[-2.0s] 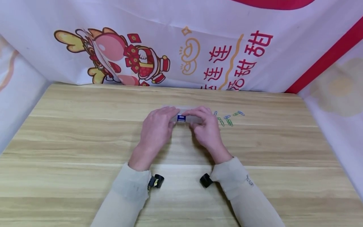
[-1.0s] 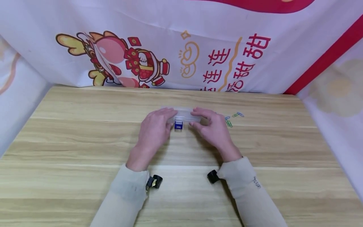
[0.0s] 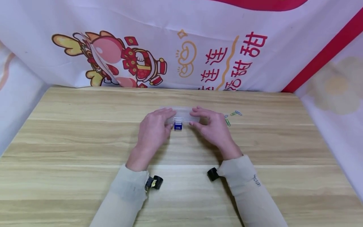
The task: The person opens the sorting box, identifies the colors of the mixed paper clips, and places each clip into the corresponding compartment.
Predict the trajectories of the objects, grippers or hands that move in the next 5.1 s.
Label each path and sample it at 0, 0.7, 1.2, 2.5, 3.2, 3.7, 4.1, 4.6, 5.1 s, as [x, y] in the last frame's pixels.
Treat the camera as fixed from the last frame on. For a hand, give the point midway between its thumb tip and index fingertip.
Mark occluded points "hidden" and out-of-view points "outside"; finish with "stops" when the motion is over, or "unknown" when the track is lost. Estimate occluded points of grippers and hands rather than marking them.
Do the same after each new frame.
left hand: [171, 118] [171, 119] [164, 114] stops
right hand: [187, 118] [188, 119] [188, 119] [190, 111] [196, 102] [194, 103] [194, 104] [195, 105] [205, 114]

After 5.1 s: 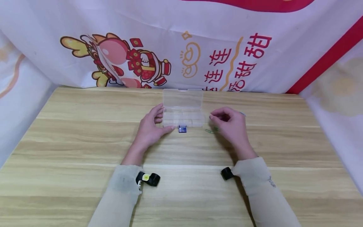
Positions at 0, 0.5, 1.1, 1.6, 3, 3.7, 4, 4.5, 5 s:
right hand: [208, 114] [220, 123] [217, 126] [217, 127] [216, 126] [216, 127] [216, 127] [216, 127] [218, 122]

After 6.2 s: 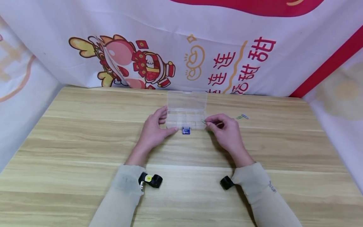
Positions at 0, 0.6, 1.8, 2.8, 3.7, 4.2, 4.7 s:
right hand: [204, 121] [207, 121] [213, 130] [213, 132] [213, 132] [214, 129] [214, 128]

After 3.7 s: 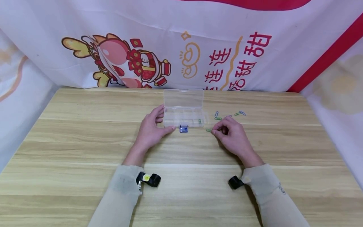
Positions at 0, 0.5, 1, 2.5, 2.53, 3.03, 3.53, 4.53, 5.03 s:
green paper clip: [209, 131] [210, 127] [211, 126] [212, 123] [212, 124] [202, 119] stops
right hand: [210, 130] [211, 127] [211, 126] [212, 123] [212, 123] [203, 121] stops

